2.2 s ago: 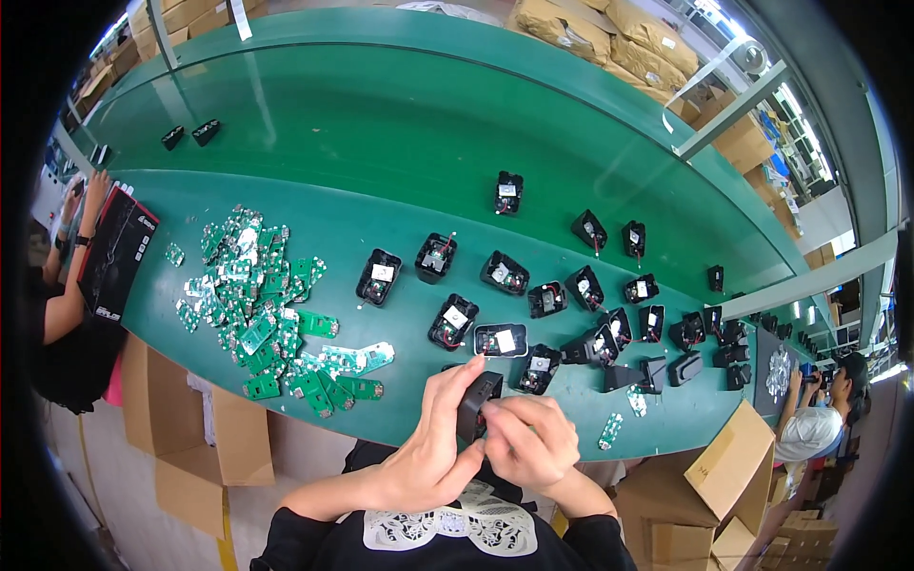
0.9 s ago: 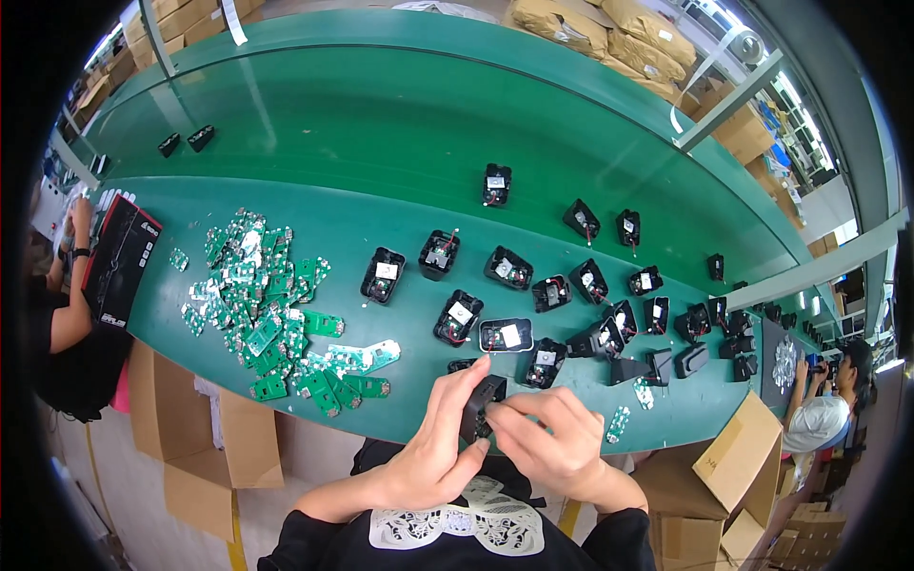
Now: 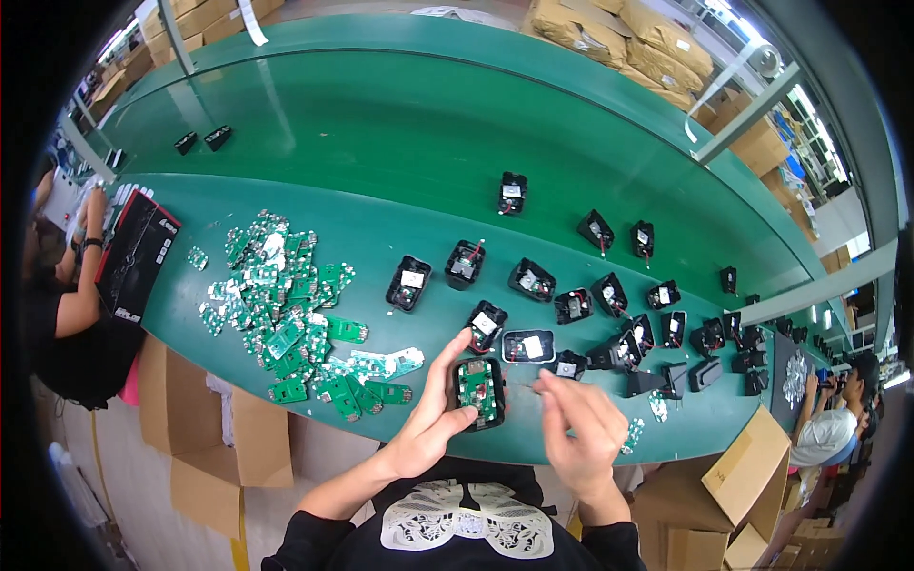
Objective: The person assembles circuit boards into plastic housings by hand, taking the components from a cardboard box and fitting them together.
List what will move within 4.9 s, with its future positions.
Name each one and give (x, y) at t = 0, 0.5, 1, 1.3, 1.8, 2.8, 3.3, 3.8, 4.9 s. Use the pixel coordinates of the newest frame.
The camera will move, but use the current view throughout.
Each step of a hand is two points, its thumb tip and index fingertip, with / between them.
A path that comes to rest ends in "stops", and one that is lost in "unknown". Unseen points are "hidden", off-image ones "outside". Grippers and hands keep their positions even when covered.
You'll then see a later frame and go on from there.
black housing with fitted circuit board: (477, 393) (346, 152) (320, 143) stops
black plastic housing: (408, 283) (408, 283) (408, 283) (398, 288) (427, 313) (490, 395) (490, 386) (494, 393) (480, 378)
green circuit board: (401, 361) (401, 361) (397, 372) (446, 345) (528, 347) (537, 377) (498, 386) (495, 396) (485, 379)
black plastic housing: (464, 264) (464, 264) (464, 264) (446, 272) stops
left hand: (474, 411)/(462, 328) (340, 148)/(349, 147) (409, 244)/(441, 239) (390, 288)/(422, 275) (452, 331)/(448, 295) (510, 421)/(486, 374) (498, 403)/(481, 349) (493, 400)/(488, 347) (475, 392)/(484, 339)
right hand: (556, 388)/(547, 371) (500, 385)/(492, 366) (434, 378)/(426, 364) (474, 358)/(472, 342) (528, 348)/(507, 340) (545, 390)/(549, 365) (538, 407)/(524, 376) (522, 423)/(523, 389) (545, 394)/(542, 365)

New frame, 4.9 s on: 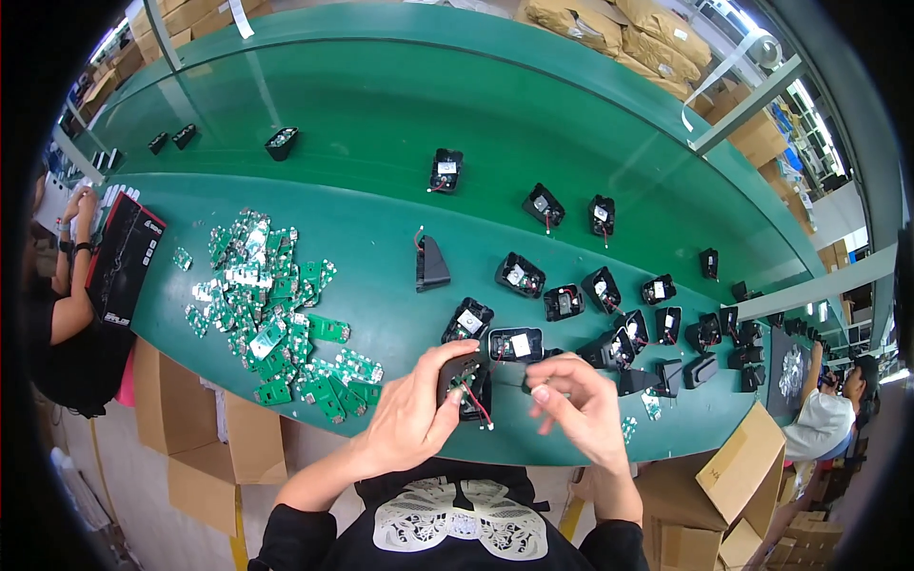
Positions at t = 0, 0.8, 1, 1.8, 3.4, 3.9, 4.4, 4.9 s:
black plastic housing: (458, 383) (476, 392) (488, 411) (494, 420) (490, 425) (494, 429) (483, 429) (483, 434)
green circuit board: (466, 383) (479, 395) (487, 410) (490, 418) (490, 428) (492, 434) (494, 440) (494, 443)
left hand: (458, 393)/(465, 338) (478, 411)/(482, 343) (482, 438)/(495, 362) (499, 447)/(490, 366) (485, 467)/(494, 368) (493, 457)/(494, 375) (486, 466)/(480, 373) (481, 469)/(481, 377)
right hand: (531, 395)/(529, 364) (511, 415)/(507, 406) (508, 420)/(503, 413) (518, 431)/(509, 426) (515, 442)/(498, 429) (510, 424)/(519, 407) (509, 426)/(504, 417) (504, 436)/(504, 422)

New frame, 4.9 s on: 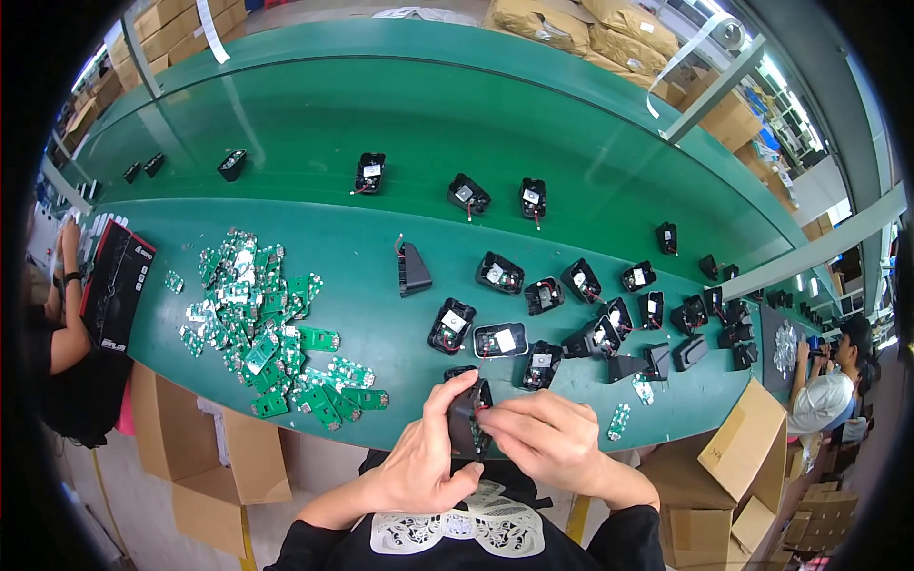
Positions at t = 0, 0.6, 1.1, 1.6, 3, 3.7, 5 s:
black plastic housing: (468, 421) (467, 421) (459, 423) (301, 234) (261, 153) stops
green circuit board: (478, 427) hidden hidden (301, 235) (261, 149) stops
black plastic housing: (370, 173) (370, 173) (370, 173) (370, 173) (316, 171) (410, 399) (475, 419)
green circuit board: (318, 338) (318, 338) (318, 338) (318, 338) (314, 331) (484, 377) (514, 411)
black plastic housing: (413, 270) (413, 270) (413, 270) (418, 263) (542, 258) stops
left hand: (474, 461)/(464, 370) (481, 454)/(468, 375) (465, 445)/(443, 378) (292, 226)/(308, 217) (319, 182)/(328, 168) (428, 401)/(427, 340) (464, 421)/(468, 385)
right hand: (493, 427)/(490, 411) (493, 424)/(491, 408) (475, 422)/(470, 411) (406, 327)/(399, 290) (345, 350)/(343, 328) (522, 369)/(503, 360) (527, 397)/(514, 379)

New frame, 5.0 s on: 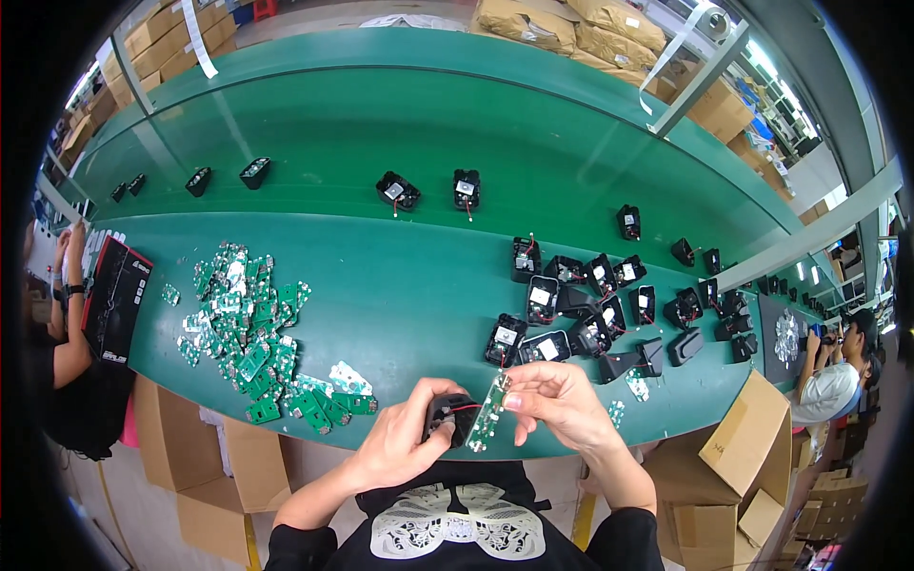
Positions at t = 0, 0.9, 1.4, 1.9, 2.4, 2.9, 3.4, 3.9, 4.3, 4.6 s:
black plastic housing: (451, 420) (459, 420) (460, 419) (449, 417) (418, 386) (352, 192) (386, 222) (402, 333) (442, 398) (445, 392)
green circuit board: (488, 411) (462, 422) (458, 420) (443, 414) (414, 381) (353, 189) (387, 214) (398, 322) (412, 344) (424, 361)
black plastic housing: (397, 190) (397, 190) (397, 190) (397, 190) (397, 190) (378, 197) (411, 214) (437, 295) stops
black plastic housing: (466, 188) (466, 188) (466, 188) (466, 188) (466, 188) (443, 188) (487, 273) stops
left hand: (449, 423)/(451, 386) (466, 443)/(460, 383) (465, 436)/(456, 381) (444, 419)/(447, 376) (411, 386)/(413, 348) (349, 176)/(353, 169) (398, 204)/(409, 206) (398, 331)/(428, 302) (444, 410)/(459, 340) (437, 402)/(457, 340)
right hand: (509, 397)/(496, 379) (487, 423)/(487, 404) (483, 417)/(488, 386) (470, 422)/(463, 374) (445, 410)/(437, 366) (430, 209)/(437, 174) (481, 293)/(494, 250) (509, 359)/(499, 344) (475, 428)/(470, 425) (484, 403)/(478, 394)

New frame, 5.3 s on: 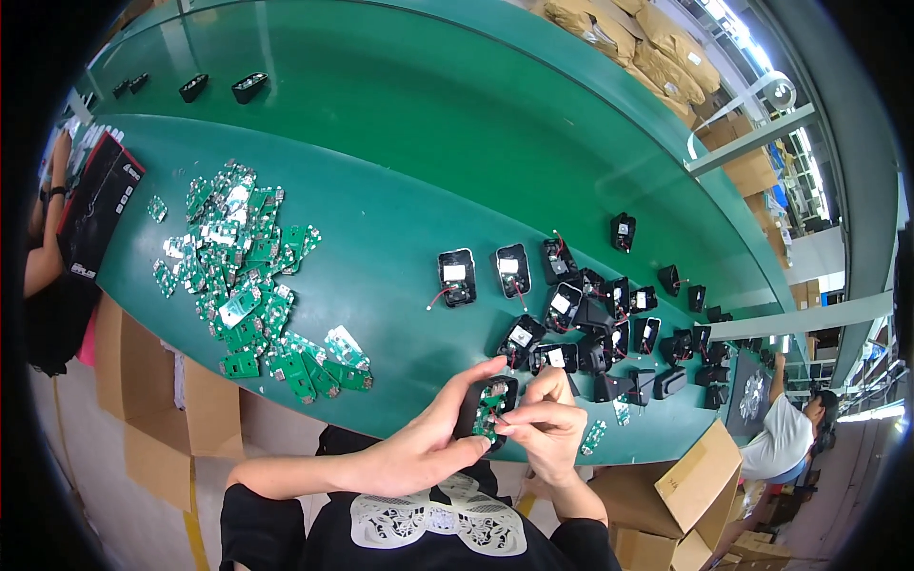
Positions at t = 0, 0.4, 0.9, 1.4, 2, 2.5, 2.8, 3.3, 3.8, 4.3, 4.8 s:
black plastic housing: (487, 411) (490, 412) (492, 417) (496, 434) (493, 433) (489, 419) (489, 425) (488, 427) (482, 432) (481, 437) (485, 429)
green circuit board: (491, 410) (494, 412) (495, 417) hidden hidden hidden hidden hidden hidden hidden (486, 433)
left hand: (483, 441)/(499, 360) (494, 447)/(504, 366) (489, 454)/(510, 378) (490, 449)/(519, 392) (488, 441)/(514, 396) (472, 429)/(501, 382) (464, 429)/(506, 386) (470, 435)/(511, 392) (478, 444)/(498, 399) (479, 438)/(502, 403) (478, 438)/(489, 386)
right hand: (492, 431)/(501, 412) (494, 434)/(508, 420) (500, 437)/(507, 416) (512, 445)/(504, 396) (510, 438)/(511, 422) (499, 429)/(495, 428) (492, 434)/(494, 435) (497, 435)/(496, 439) (496, 443)/(493, 443) (495, 436)/(489, 436) (495, 445)/(495, 389)

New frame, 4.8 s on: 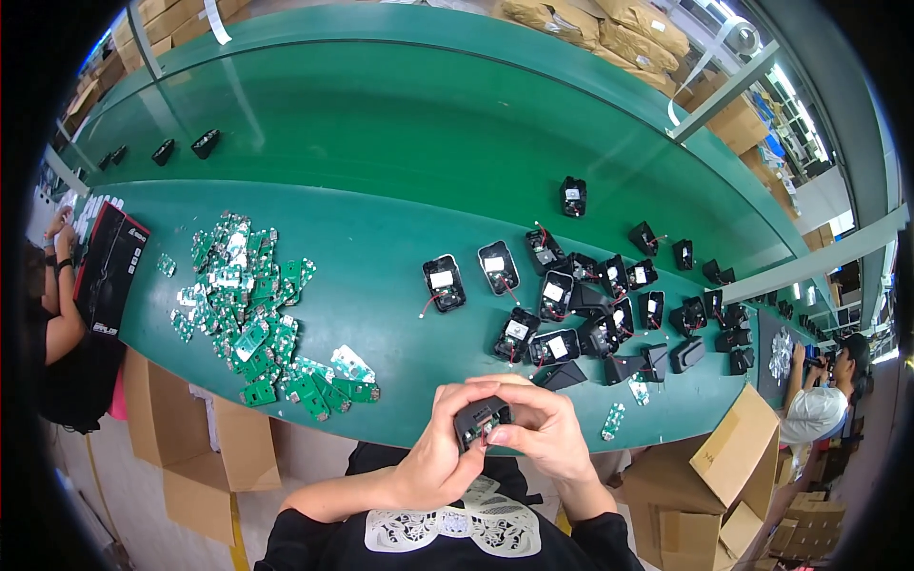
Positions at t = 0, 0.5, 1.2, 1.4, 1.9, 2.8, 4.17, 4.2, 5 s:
black plastic housing: (481, 423) (487, 411) (491, 413) (486, 407) (485, 412) (477, 411) (461, 414) (461, 412) (462, 397)
green circuit board: (484, 427) (487, 412) (493, 420) hidden hidden hidden hidden hidden (459, 398)
left hand: (479, 433)/(478, 380) (477, 435)/(496, 351) (485, 443)/(484, 357) (479, 435)/(474, 352) (479, 444)/(479, 361) (476, 436)/(465, 360) (461, 426)/(441, 359) (460, 426)/(440, 357) (462, 421)/(450, 339)
right hand: (491, 437)/(485, 383) (505, 435)/(501, 412) (498, 412)/(513, 404) (498, 422)/(500, 410) (495, 426)/(500, 411) (491, 424)/(495, 411) (478, 423)/(483, 414) (478, 423)/(481, 415) (480, 413)/(476, 401)

